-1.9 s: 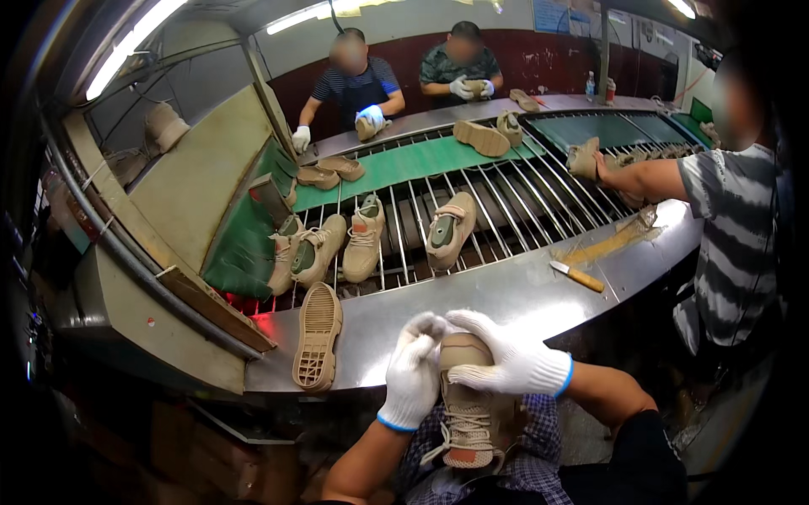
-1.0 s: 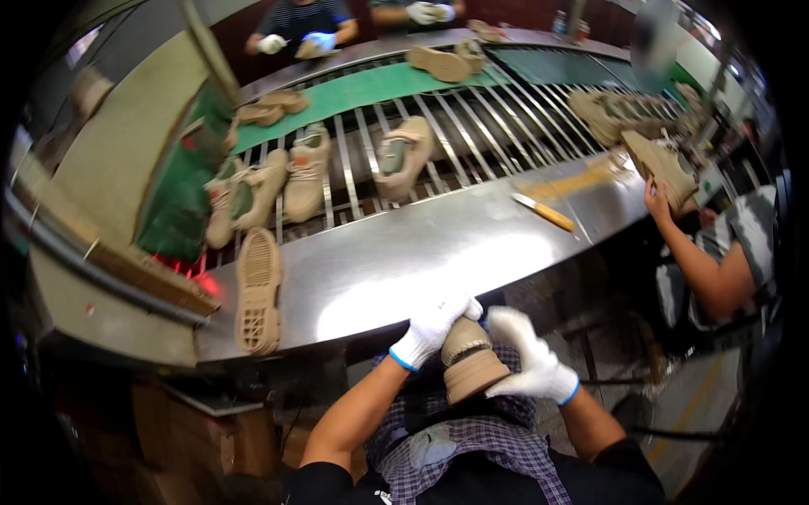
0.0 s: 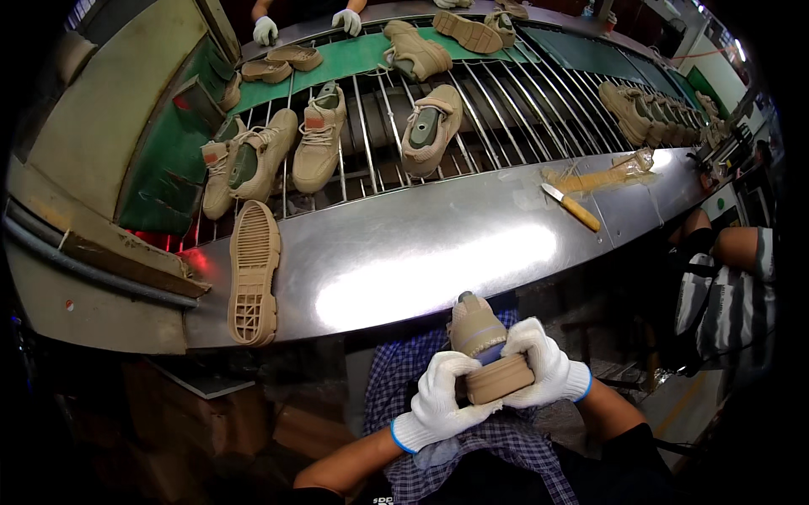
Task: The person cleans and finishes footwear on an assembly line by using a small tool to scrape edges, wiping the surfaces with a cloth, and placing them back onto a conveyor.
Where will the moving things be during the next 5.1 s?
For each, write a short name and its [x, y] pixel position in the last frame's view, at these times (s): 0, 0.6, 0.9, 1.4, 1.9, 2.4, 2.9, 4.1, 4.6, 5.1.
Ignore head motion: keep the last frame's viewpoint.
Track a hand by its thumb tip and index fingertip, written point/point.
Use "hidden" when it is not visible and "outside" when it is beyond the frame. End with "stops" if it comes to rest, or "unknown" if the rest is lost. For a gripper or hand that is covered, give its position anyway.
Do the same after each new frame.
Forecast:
beige lace-up sneaker with sole: [488, 350] [477, 365] [475, 347] [431, 290] [389, 273] [403, 238] [418, 242] [392, 258] [411, 262] [422, 262]
small knife with yellow wooden handle: [571, 207] [571, 207] [571, 207] [571, 207] [576, 202] [523, 211] [425, 227] [472, 239] [430, 257] [471, 250]
left hand: [498, 401]/[474, 367] [477, 399]/[454, 363] [449, 386]/[423, 314] [435, 334]/[355, 210] [393, 332]/[357, 325] [404, 301]/[360, 242] [402, 300]/[368, 230] [347, 316]/[308, 258] [408, 287]/[387, 229] [422, 279]/[395, 209]
right hand: [496, 397]/[505, 353] [489, 393]/[486, 333] [487, 396]/[488, 323] [460, 215]/[443, 188] [578, 216]/[580, 199] [413, 288]/[429, 274] [431, 244]/[451, 229] [478, 257]/[476, 237] [430, 275]/[450, 263] [475, 271]/[491, 259]

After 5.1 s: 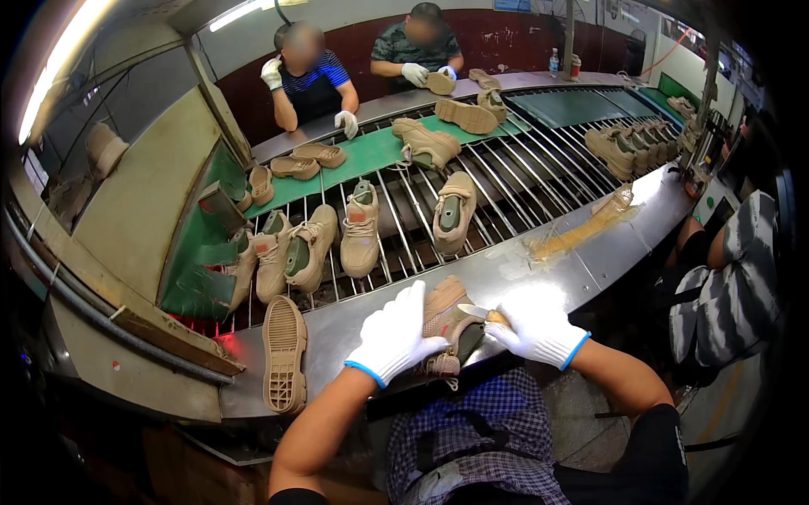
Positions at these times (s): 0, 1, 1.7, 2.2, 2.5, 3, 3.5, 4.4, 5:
beige lace-up sneaker with sole: [446, 326] [400, 339] [424, 320] [308, 305] [286, 317] [217, 378] [185, 328] hidden hidden
small knife with yellow wooden handle: [487, 314] [513, 282] stops
beige sneaker upper on green last: [454, 212] [454, 212] [454, 212] [454, 212] [454, 212] [454, 212] [465, 209] [454, 353] [472, 389]
tan rubber shoe sole: [284, 355] [284, 355] [284, 355] [284, 355] [284, 355] [284, 355] [284, 355] [280, 353] [379, 381]
left hand: [448, 343]/[420, 288] [444, 372]/[433, 341] [421, 356]/[398, 306] [304, 298]/[289, 285] [280, 308]/[274, 299] outside [212, 492]/outside [277, 310]/[255, 310] [341, 355]/[349, 336]
right hand: [492, 330]/[505, 319] [460, 304]/[450, 301] [459, 293]/[448, 269] [325, 272]/[332, 228] [354, 352]/[363, 294] [522, 212]/[511, 211] [469, 216]/[496, 198] [501, 399]/[508, 343] [503, 348]/[448, 381]

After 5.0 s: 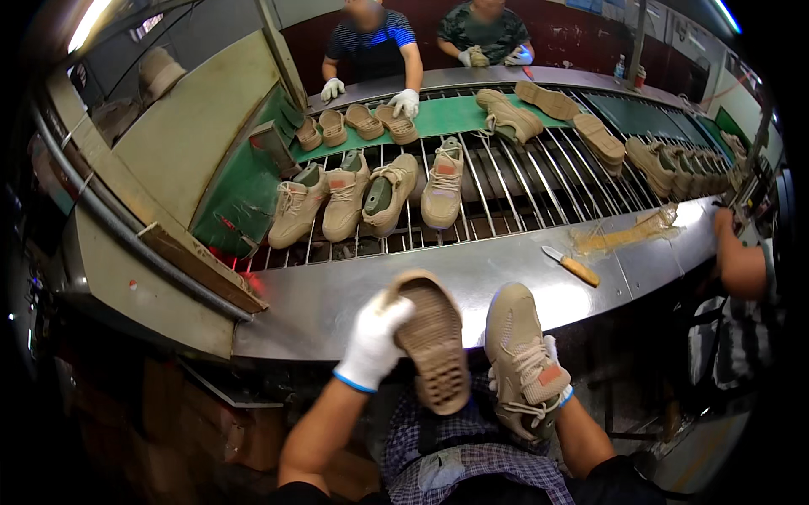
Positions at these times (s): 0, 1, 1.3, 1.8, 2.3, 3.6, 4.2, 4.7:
beige sneaker upper on green last: [523, 360] [519, 397] [518, 395] [474, 384] [417, 420] [430, 429] [431, 423] [407, 434]
tan rubber shoe sole: [431, 341] [498, 355] [497, 352] [471, 308] [416, 349] [464, 348] [462, 367] [452, 374]
left hand: [407, 305]/[414, 288] [513, 388]/[513, 332] [510, 389]/[510, 334] [483, 351]/[479, 279] [424, 390]/[409, 321] [455, 347]/[474, 336] [439, 399]/[454, 342] [425, 395]/[440, 354]
right hand: [551, 327]/[496, 351] [537, 382]/[500, 391] [535, 384]/[503, 386] [493, 374]/[481, 366] [439, 391]/[425, 345] [474, 398]/[472, 329] [483, 377]/[478, 329] [464, 397]/[452, 348]

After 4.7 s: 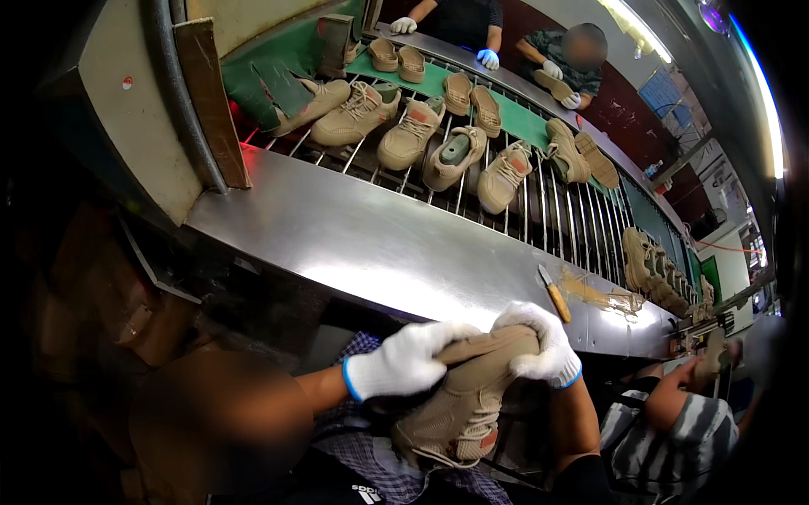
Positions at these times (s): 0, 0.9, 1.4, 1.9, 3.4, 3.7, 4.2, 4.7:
beige sneaker upper on green last: [463, 401] [470, 394] [415, 379] [425, 374] [410, 383] [410, 364] [421, 378] [426, 372]
tan rubber shoe sole: [465, 350] [476, 346] [443, 334] [458, 333] [448, 343] [444, 327] [439, 308] [459, 341]
left hand: [438, 362]/[473, 326] [441, 406]/[455, 326] [413, 335]/[433, 274] [425, 340]/[437, 301] [459, 300]/[440, 303] [424, 258]/[433, 273] [423, 233]/[446, 240] [373, 311]/[395, 318]
right hand: [503, 375]/[492, 325] [518, 363]/[503, 300] [441, 369]/[461, 319] [469, 354]/[481, 325] [439, 370]/[454, 331] [424, 396]/[443, 342] [422, 328]/[424, 272] [523, 380]/[510, 321]

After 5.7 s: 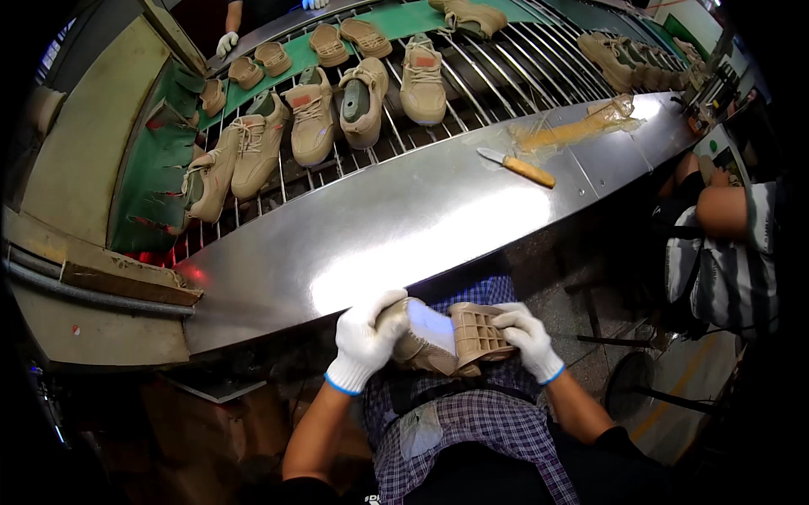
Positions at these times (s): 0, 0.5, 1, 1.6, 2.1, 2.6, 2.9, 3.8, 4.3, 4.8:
small knife with yellow wooden handle: [518, 167] [518, 167] [518, 167] [518, 167] [518, 167] [537, 156] [448, 175] [354, 281] [330, 256] [463, 187]
beige sneaker upper on green last: [423, 338] [464, 300] [452, 299] [464, 303] [428, 270] [366, 226] [370, 205] [366, 208] [367, 196] [359, 242]
tan rubber shoe sole: [478, 335] [499, 356] [478, 341] [480, 332] [474, 256] [352, 193] [347, 184] [351, 185] [355, 174] [353, 208]
left hand: [411, 316]/[400, 291] [486, 356]/[468, 317] [481, 362]/[444, 335] [465, 360]/[419, 293] [416, 293]/[371, 210] [349, 281]/[332, 288] [397, 263]/[318, 225] [366, 263]/[312, 218] [351, 254]/[325, 197] [340, 301]/[319, 228]
right hand: [507, 332]/[499, 334] [498, 386]/[503, 328] [481, 373]/[478, 308] [486, 358]/[482, 278] [446, 261]/[432, 236] [540, 175]/[538, 154] [457, 188]/[464, 166] [380, 289]/[396, 266] [351, 259]/[370, 242] [455, 195]/[472, 193]

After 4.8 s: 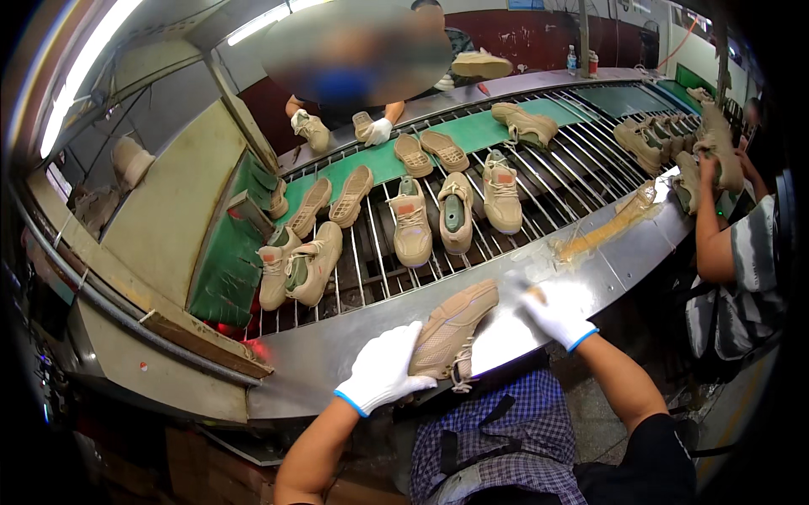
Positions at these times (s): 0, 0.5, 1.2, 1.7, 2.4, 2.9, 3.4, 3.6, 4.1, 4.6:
small knife with yellow wooden handle: [531, 290] [536, 280] [488, 329] [440, 366] [506, 310] [532, 305] stops
beige sneaker upper on green last: [451, 336] [445, 330] [452, 348] [444, 347] [427, 362] [414, 353] [443, 348] [436, 363] [434, 377] [421, 371]
tan rubber shoe sole: [447, 309] [464, 292] [447, 319] [444, 318] [406, 342] [419, 326] [447, 320] [446, 339] [447, 356] [438, 354]
left hand: [432, 382]/[418, 324] [480, 314]/[454, 274] [439, 362]/[425, 319] [426, 344]/[424, 316] [456, 381]/[461, 325] [443, 383]/[437, 357] [463, 387]/[458, 347] [464, 403]/[472, 375] [453, 420]/[471, 407] [425, 420]/[427, 388]
right hand: [524, 297]/[535, 294] [534, 293]/[546, 280] [493, 343]/[505, 328] [457, 384]/[471, 366] [509, 322]/[514, 315] [470, 332]/[458, 321] [476, 324]/[481, 310] [475, 357]/[494, 343] [432, 346]/[451, 350] [465, 373]/[446, 371]

